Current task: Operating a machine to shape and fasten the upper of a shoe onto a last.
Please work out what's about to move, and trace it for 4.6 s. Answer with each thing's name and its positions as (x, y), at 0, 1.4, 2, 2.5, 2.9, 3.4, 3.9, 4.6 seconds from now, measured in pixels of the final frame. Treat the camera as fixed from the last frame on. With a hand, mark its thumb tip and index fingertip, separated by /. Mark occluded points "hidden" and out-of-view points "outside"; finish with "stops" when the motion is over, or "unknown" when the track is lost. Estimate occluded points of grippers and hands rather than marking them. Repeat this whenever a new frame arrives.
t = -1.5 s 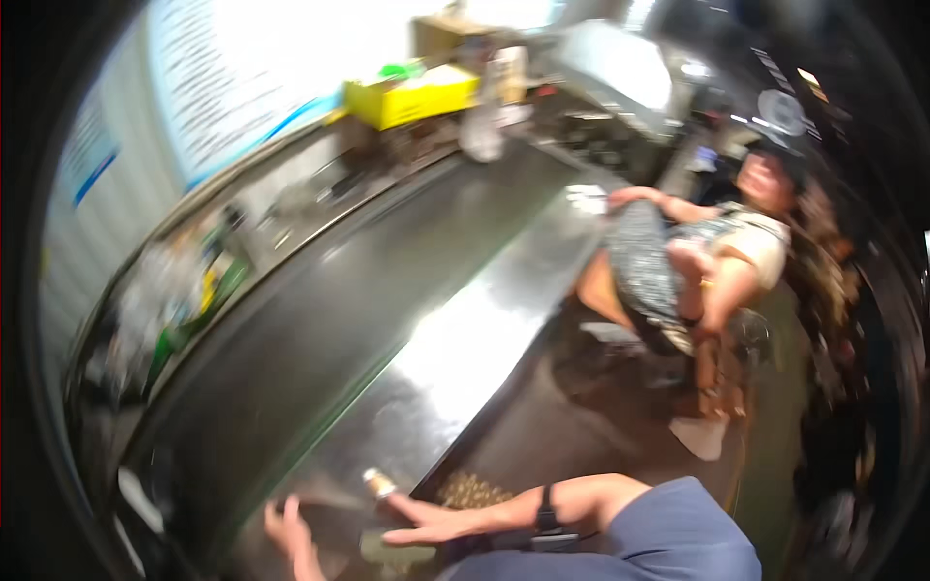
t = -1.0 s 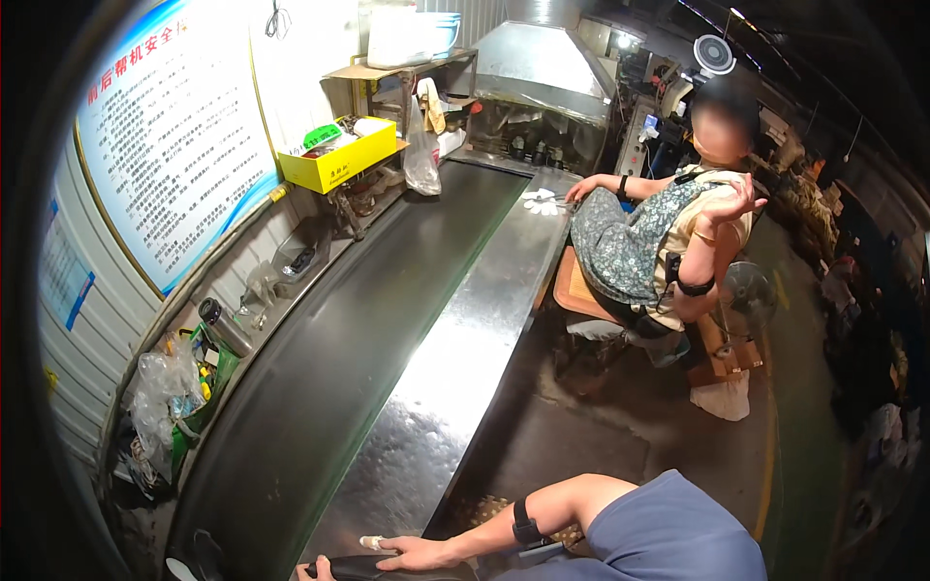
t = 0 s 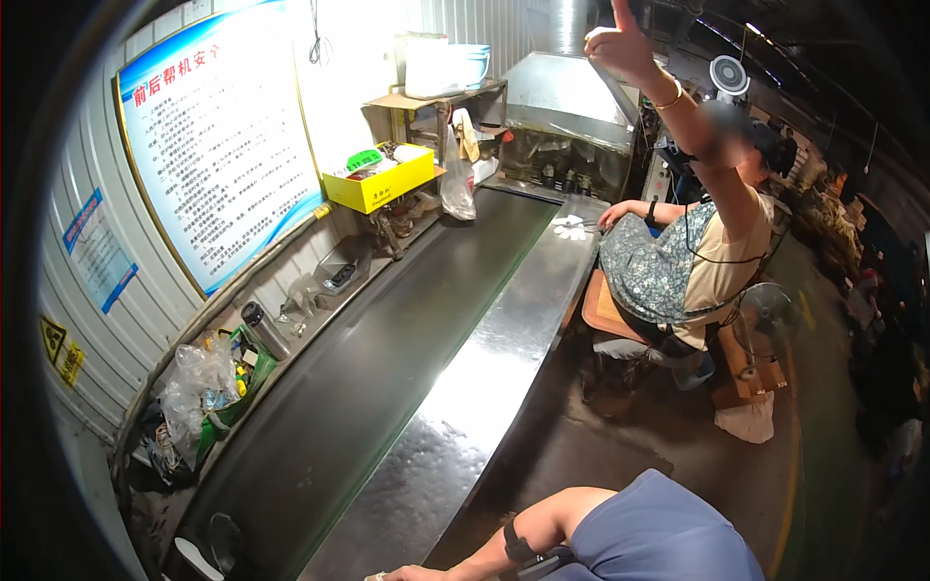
black loafer upper on green last: hidden hidden outside outside outside outside outside (372, 575)
left hand: outside outside outside (331, 580)/outside (331, 580)/outside (331, 578)/outside (331, 572)/(329, 580) (332, 565)/(328, 575)
right hand: outside outside outside outside/(380, 572) outside/(386, 579) outside/(385, 578) outside/(386, 571) (389, 575)/(379, 559)

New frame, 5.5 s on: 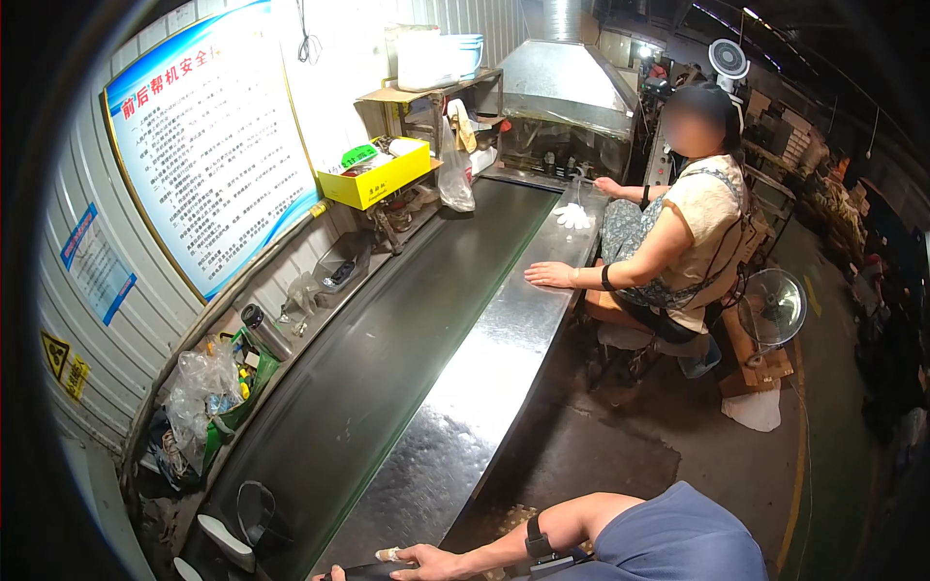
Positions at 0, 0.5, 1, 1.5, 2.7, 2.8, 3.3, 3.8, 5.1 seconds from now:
black loafer upper on green last: (375, 574) outside hidden hidden hidden hidden hidden hidden hidden
left hand: (337, 566)/(334, 576) outside unknown
right hand: (396, 576)/(381, 556) outside unknown

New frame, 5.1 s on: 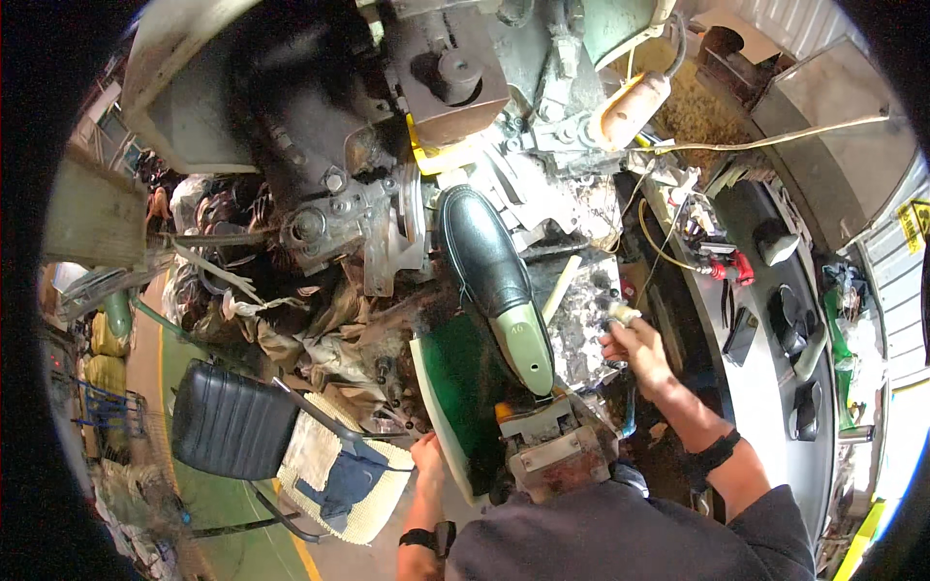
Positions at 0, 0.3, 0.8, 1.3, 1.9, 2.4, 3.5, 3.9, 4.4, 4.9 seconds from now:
black loafer upper on green last: hidden hidden hidden (393, 453) (685, 416) (763, 567) hidden hidden hidden hidden
left hand: (436, 437)/(435, 432) (480, 414)/(480, 395) (511, 397)/(496, 367) (299, 443)/(315, 397) (703, 364)/(701, 363) (652, 365)/(646, 358) (533, 80)/(521, 79) (522, 84)/(516, 86) (531, 87)/(528, 79) (667, 164)/(669, 157)
right hand: (616, 326)/(610, 319) (601, 322)/(599, 319) (645, 335)/(643, 317) (537, 526)/(518, 488) (730, 498)/(755, 460) (756, 568)/(772, 570) (728, 356)/(754, 342) (724, 334)/(750, 319) (727, 333)/(754, 317) (793, 455)/(780, 488)

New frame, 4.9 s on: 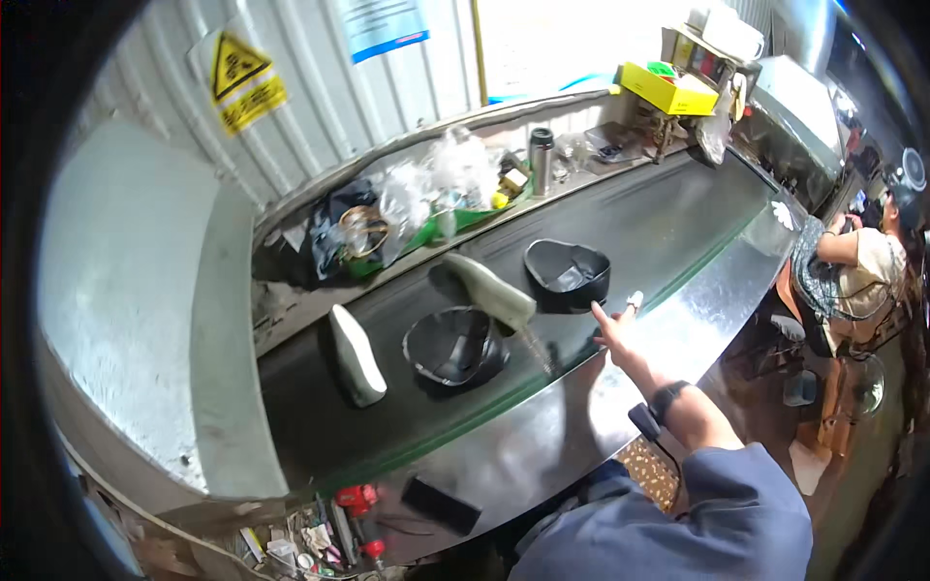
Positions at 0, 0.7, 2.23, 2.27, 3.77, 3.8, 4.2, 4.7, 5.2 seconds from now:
black leather shoe upper: (567, 275) (647, 330) (626, 373) (626, 372) (640, 435) (638, 439) outside outside outside
green shoe last with white insole: (491, 292) (491, 292) (646, 407) (646, 409) (668, 465) (668, 469) (643, 579) outside outside
left hand: outside (545, 332)/(505, 326) (574, 339)/(567, 348) (575, 336)/(568, 346) (600, 393)/(580, 403) (596, 400)/(576, 411) outside unknown
right hand: (591, 310)/(629, 304) (672, 358)/(668, 348) (667, 440)/(671, 426) (664, 438)/(671, 417) (663, 417)/(647, 402) (653, 419)/(637, 406) outside/(590, 577) outside outside

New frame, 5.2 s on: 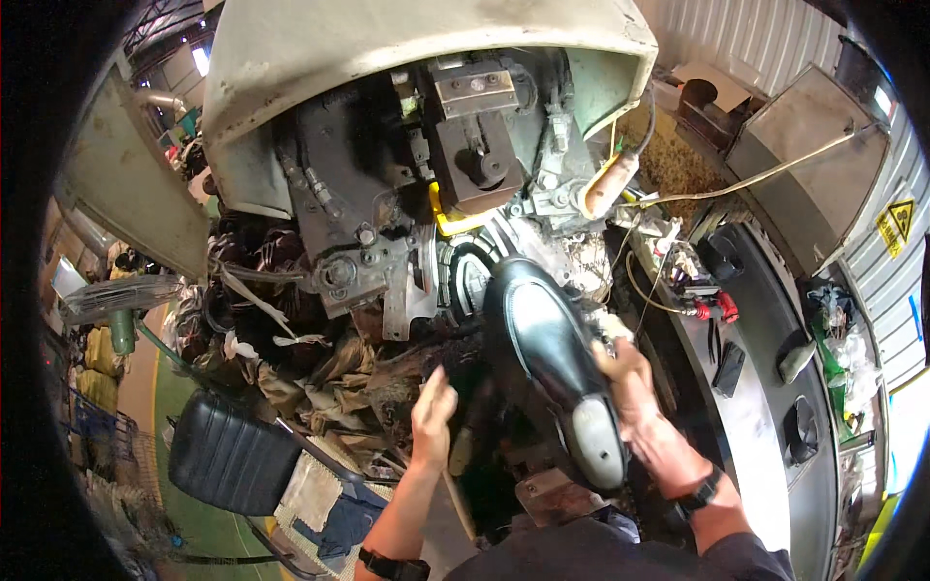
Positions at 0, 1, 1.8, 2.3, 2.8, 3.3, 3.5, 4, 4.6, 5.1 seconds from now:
black loafer upper on green last: (471, 421) hidden hidden hidden hidden hidden hidden (424, 490) (713, 459) (825, 487)
black leather shoe upper: (543, 346) (488, 316) (491, 323) (492, 321) stops
green shoe last with white insole: (594, 436) (523, 390) (518, 399) (521, 404) (516, 390) stops
left hand: (454, 391)/(445, 363) (457, 341)/(474, 335) (455, 339)/(471, 338) (411, 417)/(400, 406) (457, 373)/(458, 358) (495, 410)/(491, 410) (486, 431)/(485, 420) (291, 475)/(297, 445) (643, 359)/(647, 354) (836, 424)/(831, 430)
right hand: (594, 348)/(594, 328) (531, 317)/(534, 304) (530, 313)/(535, 306) (600, 327)/(604, 324) (538, 317)/(510, 315) (532, 338)/(536, 320) (540, 354)/(548, 320) (531, 522)/(520, 479) (700, 518)/(746, 470) (757, 549)/(783, 542)

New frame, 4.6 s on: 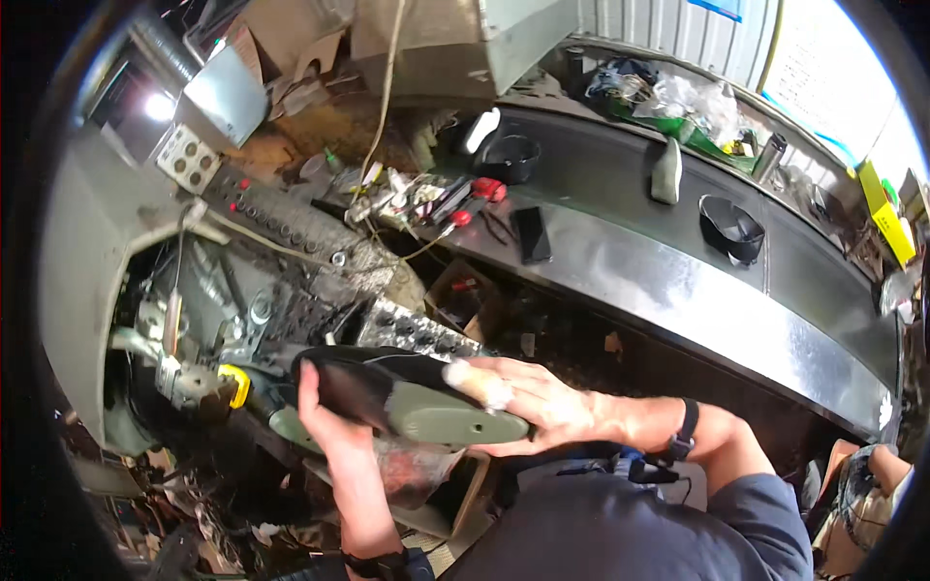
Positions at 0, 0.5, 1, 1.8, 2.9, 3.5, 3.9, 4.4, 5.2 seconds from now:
black loafer upper on green last: (407, 398) (702, 274) (780, 347) (834, 369) hidden hidden hidden hidden hidden
black leather shoe upper: (731, 229) (731, 229) (731, 229) (735, 240) (751, 316) (738, 314) (706, 301) (692, 327) (672, 336)
green shoe last with white insole: (667, 171) (667, 171) (667, 171) (667, 171) (712, 240) (724, 316) (711, 339) (704, 360) (696, 383)
left hand: (301, 366)/(320, 350) (595, 210)/(634, 209) (631, 316)/(627, 312) (623, 280)/(618, 277) (672, 268)/(689, 259) (708, 266)/(714, 286) (699, 266)/(692, 267) (695, 290)/(676, 275) (672, 283)/(653, 282)
right hand: (486, 448)/(464, 381) (701, 386)/(722, 364) (807, 370)/(798, 370) (752, 255)/(756, 271) (752, 370)/(744, 356) (748, 361)/(750, 351) (682, 371)/(716, 357) (678, 387)/(708, 364) (690, 333)/(677, 331)

